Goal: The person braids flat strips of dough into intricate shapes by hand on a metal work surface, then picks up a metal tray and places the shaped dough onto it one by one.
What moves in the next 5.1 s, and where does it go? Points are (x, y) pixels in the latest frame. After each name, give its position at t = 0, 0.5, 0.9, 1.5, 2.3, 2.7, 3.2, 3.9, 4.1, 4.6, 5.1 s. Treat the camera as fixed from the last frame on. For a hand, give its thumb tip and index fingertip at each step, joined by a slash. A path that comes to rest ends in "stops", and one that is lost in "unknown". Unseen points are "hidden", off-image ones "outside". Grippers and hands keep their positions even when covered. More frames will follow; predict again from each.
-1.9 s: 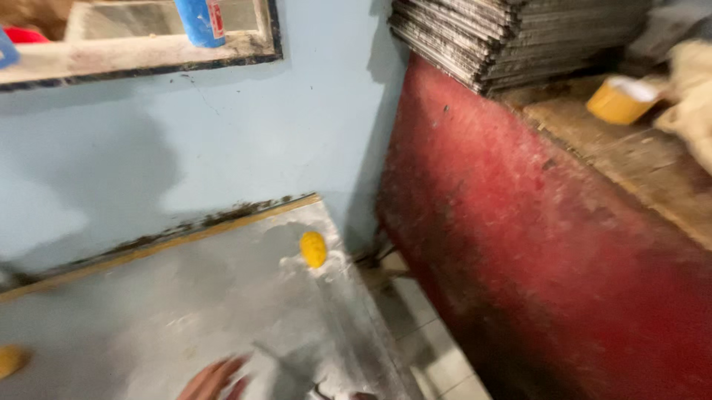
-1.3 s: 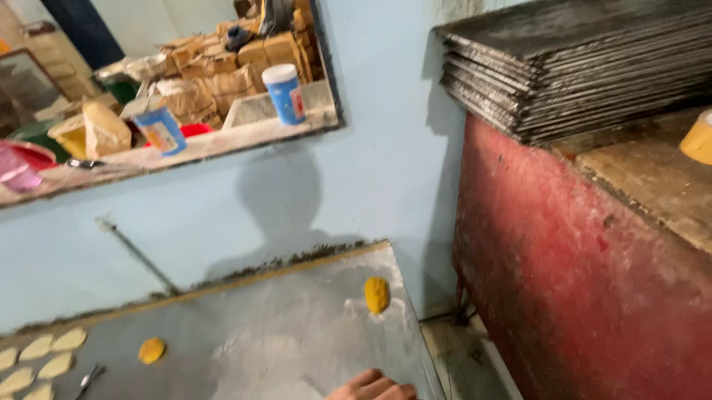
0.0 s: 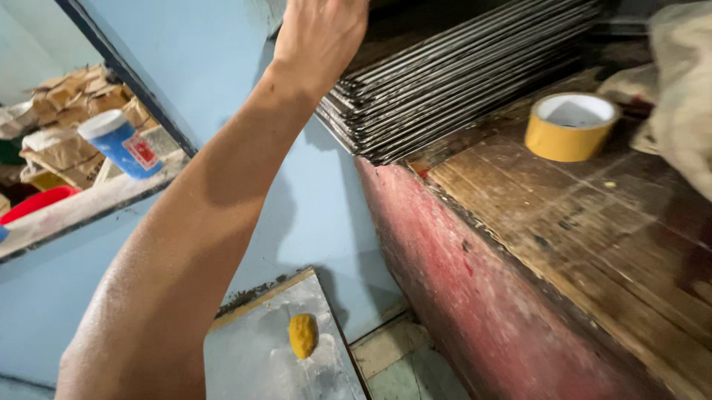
dark stained metal baking tray: hidden (285, 148) (156, 327) outside (271, 399) stops
folded dough piece: outside outside outside outside outside outside outside (257, 345) (262, 340) (251, 349) (251, 349)
folded dough piece: outside outside outside outside outside outside outside (214, 381) (211, 379) outside outside
right hand: (360, 371)/(363, 345) (375, 191)/(343, 178) (324, 310)/(316, 274) (369, 370)/(389, 347) outside/(232, 392) outside/(203, 393) outside (305, 342)/(292, 323) (307, 339)/(289, 319) (287, 354)/(274, 323) outside

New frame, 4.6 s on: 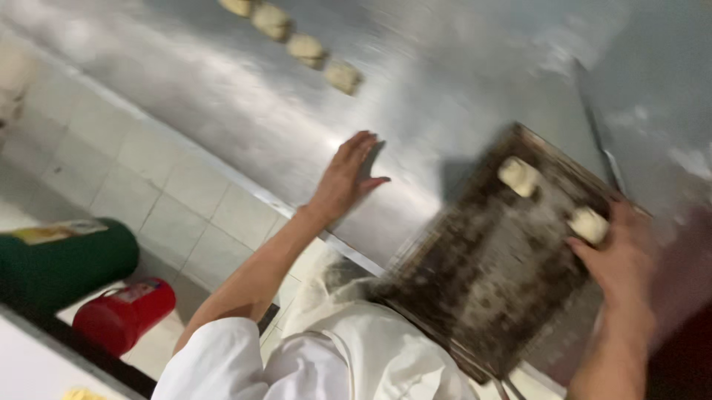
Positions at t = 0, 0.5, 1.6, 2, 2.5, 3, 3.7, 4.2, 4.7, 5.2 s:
dark stained metal baking tray: (512, 253) (512, 253) (512, 253) (512, 253) (512, 253) (512, 253) (511, 244) (528, 251) (575, 279) (575, 279)
folded dough piece: (343, 77) (358, 81) hidden hidden (532, 329) (532, 329) (532, 329) (532, 329) (528, 323) (533, 345)
folded dough piece: (307, 50) (337, 68) (458, 281) (458, 281) (458, 281) (458, 281) (458, 281) (458, 281) (458, 272) (452, 298)
folded dough piece: (271, 20) (271, 20) (271, 20) (271, 20) (337, 99) (592, 269) (584, 289) stops
folded dough piece: (236, 3) (236, 3) (236, 3) (236, 3) (311, 55) (528, 232) stops
left hand: (387, 178)/(376, 132) (334, 75)/(337, 55) (421, 260)/(435, 224) (282, 52)/(283, 26) (307, 90)/(294, 61) (479, 229)/(498, 202) (384, 254)/(377, 261) (378, 258)/(374, 259) (428, 283)/(446, 242) (442, 302)/(467, 259)
right hand: (565, 226)/(601, 191) (359, 107)/(361, 68) (482, 280)/(502, 252) (355, 138)/(367, 95) (331, 127)/(337, 90) (542, 260)/(560, 240) (540, 286)/(532, 299) (544, 295)/(530, 309) (480, 309)/(514, 288) (492, 322)/(527, 292)

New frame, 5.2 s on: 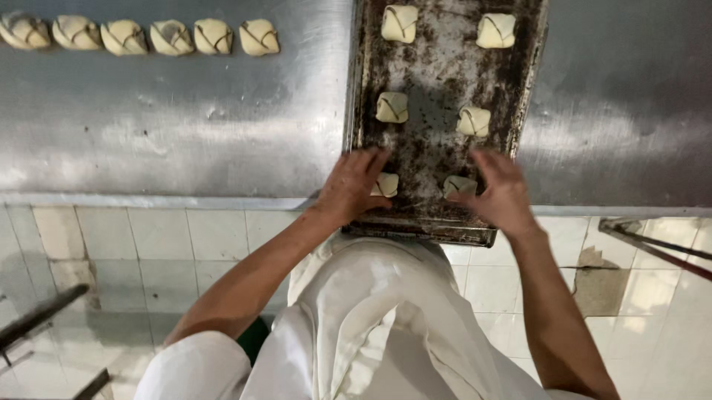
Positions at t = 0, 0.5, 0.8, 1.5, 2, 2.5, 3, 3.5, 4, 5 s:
dark stained metal baking tray: (443, 106) (443, 106) (443, 106) (443, 106) (443, 106) (443, 106) (443, 106) (389, 111) (457, 153) (702, 159)
folded dough piece: (473, 121) (467, 133) (432, 125) stops
folded dough piece: (392, 107) (391, 120) (331, 102) stops
folded dough piece: (258, 37) (258, 37) (258, 37) (333, 162) (462, 201) (404, 89) (402, 79) stops
folded dough piece: (212, 36) (212, 36) (212, 36) (248, 56) (400, 152) (386, 152) stops
left hand: (385, 205)/(384, 153) (393, 134)/(401, 98) (350, 160)/(337, 117) (249, 72)/(248, 48) (397, 169)/(403, 135) (362, 175)/(350, 131) (290, 192)/(280, 176) (304, 197)/(305, 193) (304, 192)/(305, 189) (433, 231)/(437, 219)
right hand: (447, 200)/(463, 154) (460, 152)/(468, 113) (372, 133)/(381, 76) (336, 181)/(338, 143) (450, 214)/(467, 184) (394, 107)/(398, 80) (440, 133)/(457, 118) (461, 196)/(469, 188) (481, 222)/(473, 220) (563, 236)/(568, 229)

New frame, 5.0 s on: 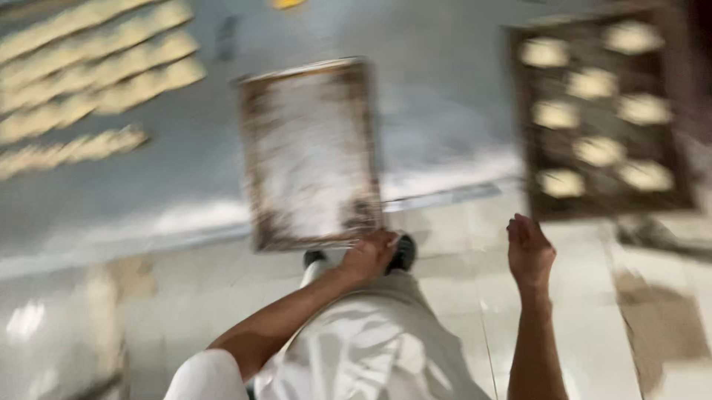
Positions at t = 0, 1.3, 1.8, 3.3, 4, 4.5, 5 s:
light rusty metal baking tray: (311, 156) (326, 138) stops
folded dough piece: (131, 138) (131, 138) (205, 121) (324, 92) stops
folded dough piece: (53, 144) (53, 144) (145, 115) (249, 102) stops
folded dough piece: (22, 149) (22, 149) (22, 149) (22, 149) (118, 129) (342, 172) (350, 202)
folded dough piece: (91, 135) (91, 135) (91, 135) (91, 135) (133, 133) (298, 186) (282, 212)
left hand: (389, 248)/(392, 236) (212, 194)/(189, 175) (212, 147)/(204, 127) (286, 158)/(268, 127) (169, 146)/(157, 129) (320, 201)/(317, 173) (309, 216)/(293, 180)
right hand: (515, 223)/(520, 215) (320, 150)/(317, 116) (227, 139)/(208, 103) (281, 132)/(276, 93) (198, 150)/(190, 120) (379, 193)/(374, 156) (365, 199)/(371, 157)

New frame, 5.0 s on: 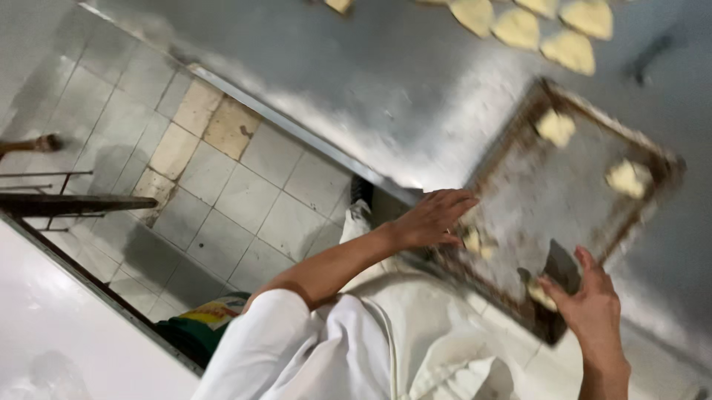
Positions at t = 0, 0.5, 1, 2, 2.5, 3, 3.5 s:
light rusty metal baking tray: (556, 209) (556, 209) (556, 209) (556, 209) (556, 208) (507, 172) (467, 158)
folded dough piece: (338, 4) (338, 4) (364, 79) (588, 228) (588, 228) (588, 228) (485, 171)
folded dough piece: outside outside (319, 38) (513, 176) stops
left hand: (456, 239)/(470, 197) (286, 25)/outside (331, 65)/(326, 51) (446, 197)/(437, 191) (427, 235)/(418, 238) (400, 214)/(388, 225) (310, 166)/(303, 148)
right hand: (538, 278)/(577, 246) (334, 76)/(346, 21) (359, 106)/(377, 67) (600, 258)/(634, 254) (602, 277)/(595, 288) (570, 220)/(571, 235) (494, 182)/(511, 170)

